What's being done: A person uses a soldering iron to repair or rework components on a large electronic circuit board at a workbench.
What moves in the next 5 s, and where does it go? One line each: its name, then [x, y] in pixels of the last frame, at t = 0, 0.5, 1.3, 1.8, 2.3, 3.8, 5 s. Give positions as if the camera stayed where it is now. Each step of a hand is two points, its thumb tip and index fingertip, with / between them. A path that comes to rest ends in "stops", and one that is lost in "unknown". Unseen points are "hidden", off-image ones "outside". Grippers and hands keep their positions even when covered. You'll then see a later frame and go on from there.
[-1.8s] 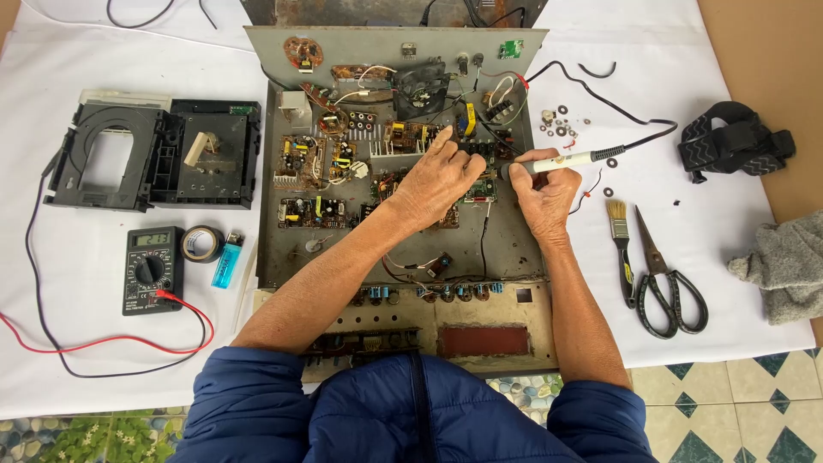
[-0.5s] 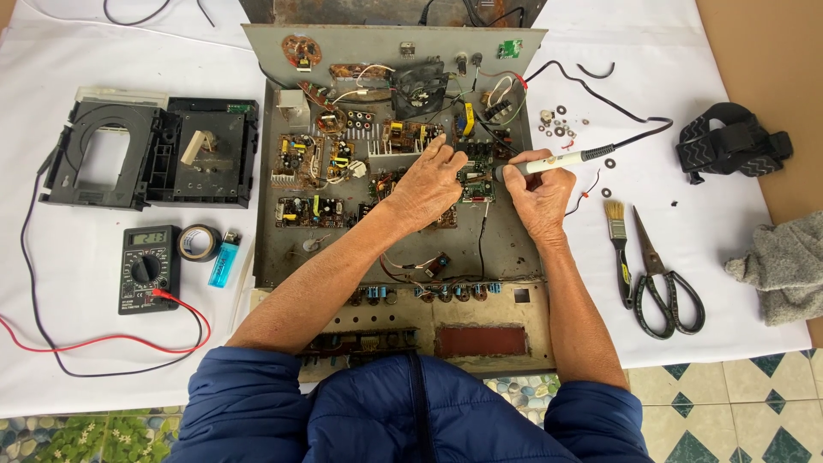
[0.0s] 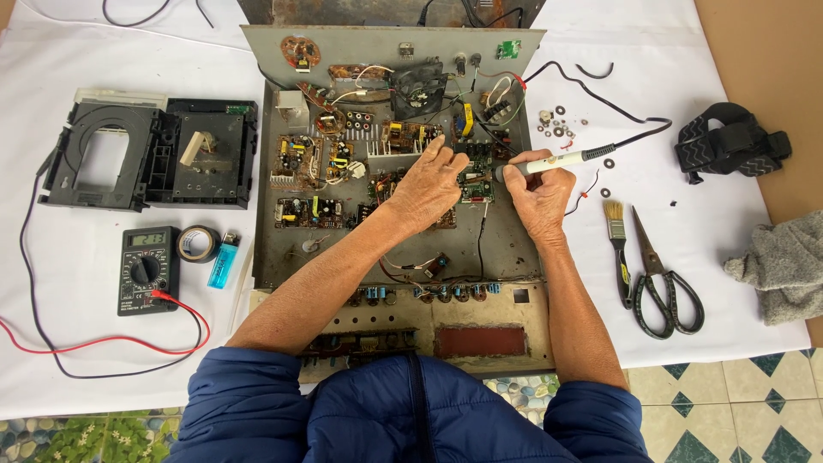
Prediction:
left hand: [446, 183]/[442, 186] [446, 186]/[443, 187] [447, 184]/[442, 185] [443, 187]/[454, 173] stops

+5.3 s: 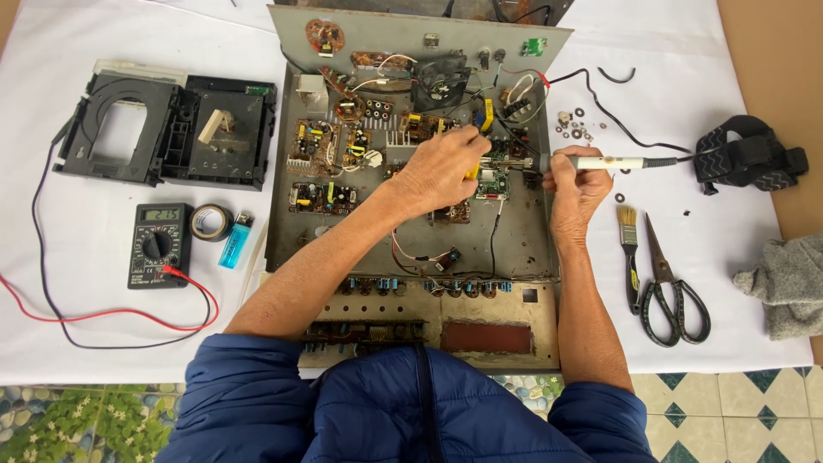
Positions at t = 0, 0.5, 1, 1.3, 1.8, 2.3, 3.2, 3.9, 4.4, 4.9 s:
white-handled soldering iron: [594, 163] [577, 159] [566, 169] [549, 183] [541, 199] [529, 202] [513, 202] stops
yellow solder wire spool: [472, 168] [389, 188] [362, 200] [394, 189] [413, 188] hidden hidden hidden hidden hidden
left hand: [472, 181]/[482, 150] [389, 207]/[400, 170] [368, 223]/[370, 180] [390, 208]/[405, 170] [405, 204]/[416, 172] [423, 207]/[426, 182] [422, 201]/[423, 180] [423, 206]/[425, 179] [426, 209]/[427, 179] [426, 213]/[428, 182]
right hand: [556, 155]/[556, 157] [536, 157]/[539, 156] [520, 171]/[522, 164] [505, 186]/[509, 175] [496, 199]/[506, 188] [490, 201]/[496, 189] [478, 202]/[482, 189] stops

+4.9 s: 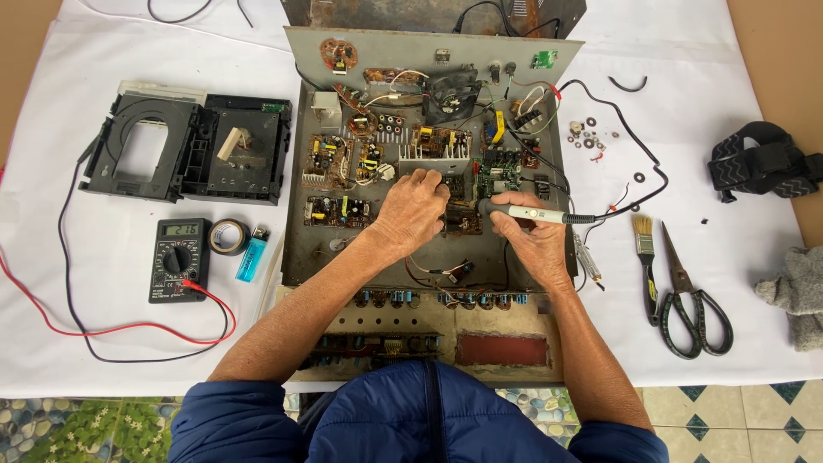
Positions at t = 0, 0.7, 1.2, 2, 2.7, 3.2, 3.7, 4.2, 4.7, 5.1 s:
white-handled soldering iron: [526, 212] [515, 198] [517, 191] [515, 188] [512, 181] [521, 182] [519, 173] [504, 164] [484, 150] [485, 140]
right hand: [488, 210]/[492, 201] [479, 204]/[483, 192] [482, 195]/[486, 187] [481, 193]/[485, 187] [481, 188]/[482, 182] [488, 187]/[488, 179] [488, 180]/[488, 174] [482, 172]/[479, 168] [466, 161]/[467, 160] [463, 153]/[465, 155]

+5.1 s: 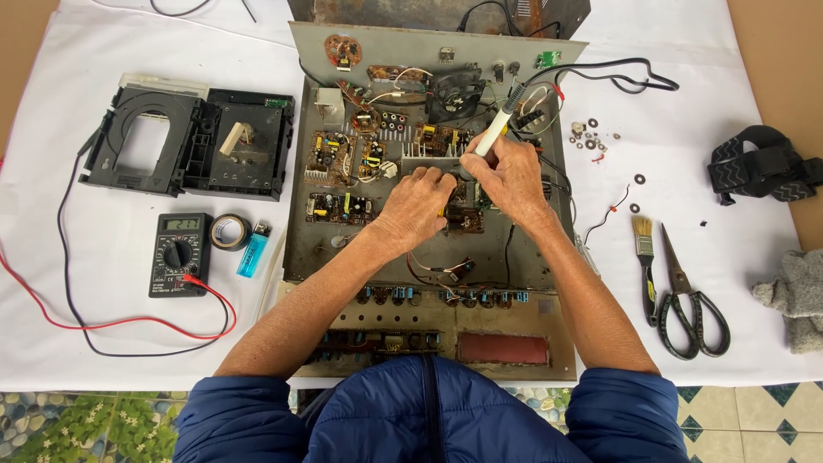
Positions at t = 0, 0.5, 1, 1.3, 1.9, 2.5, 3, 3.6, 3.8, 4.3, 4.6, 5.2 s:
white-handled soldering iron: [489, 139] [491, 143] [496, 147] [495, 150] [497, 149] [498, 150] [502, 151] [503, 154] [503, 154] [493, 157] [502, 153] [498, 160]
right hand: [466, 151]/[468, 153] [466, 154]/[467, 155] [472, 159]/[474, 160] [470, 162]/[473, 161] [469, 158]/[476, 160] [474, 160]/[475, 159] [470, 158]/[480, 164] [469, 161]/[480, 167] [474, 166]/[478, 163] [468, 167]/[470, 166] [477, 162]/[478, 163] [468, 167]/[473, 164]

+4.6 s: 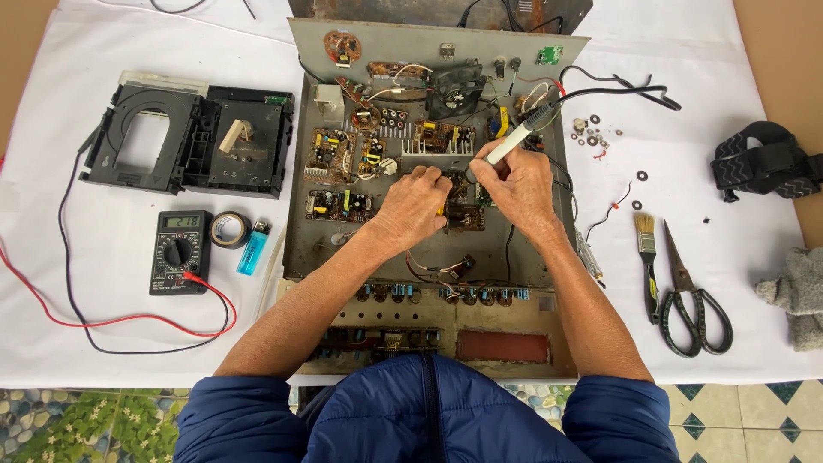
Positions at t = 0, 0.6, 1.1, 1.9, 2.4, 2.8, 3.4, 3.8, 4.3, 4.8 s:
white-handled soldering iron: [503, 149] [499, 156] [502, 169] [506, 174] [503, 176] [506, 175] [512, 180] stops
right hand: [478, 158]/[479, 159] [468, 164]/[474, 160] [463, 160]/[474, 180] [480, 172]/[484, 166] [472, 182]/[476, 176] [473, 188]/[480, 175] [475, 199]/[484, 179] [472, 202]/[485, 178] [471, 205]/[487, 178] [469, 208]/[487, 176]

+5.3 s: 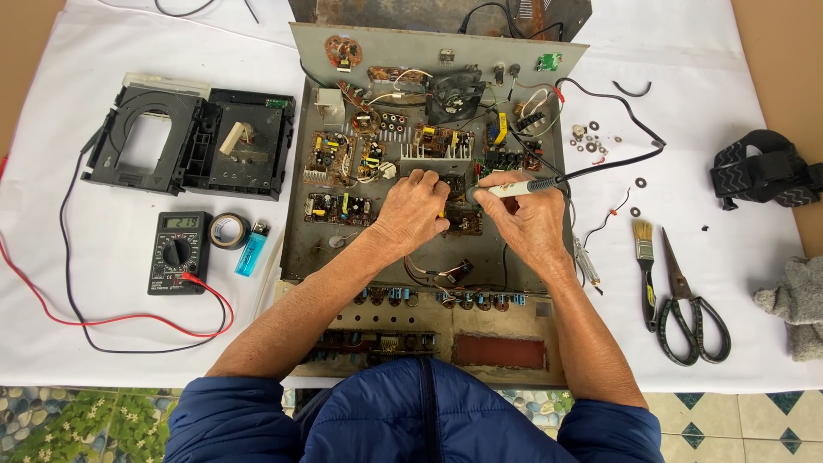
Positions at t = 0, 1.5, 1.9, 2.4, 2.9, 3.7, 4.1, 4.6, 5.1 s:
white-handled soldering iron: [505, 189] [510, 189] [510, 189] [508, 189] [504, 195] [508, 227] [521, 229] [512, 194] [506, 162]
right hand: [473, 204]/[485, 188] [473, 193]/[487, 184] [481, 189]/[488, 183] [477, 188]/[487, 182] [477, 196]/[481, 187] [481, 221]/[480, 206] [492, 225]/[491, 209] [487, 201]/[484, 188] [480, 169]/[482, 162]

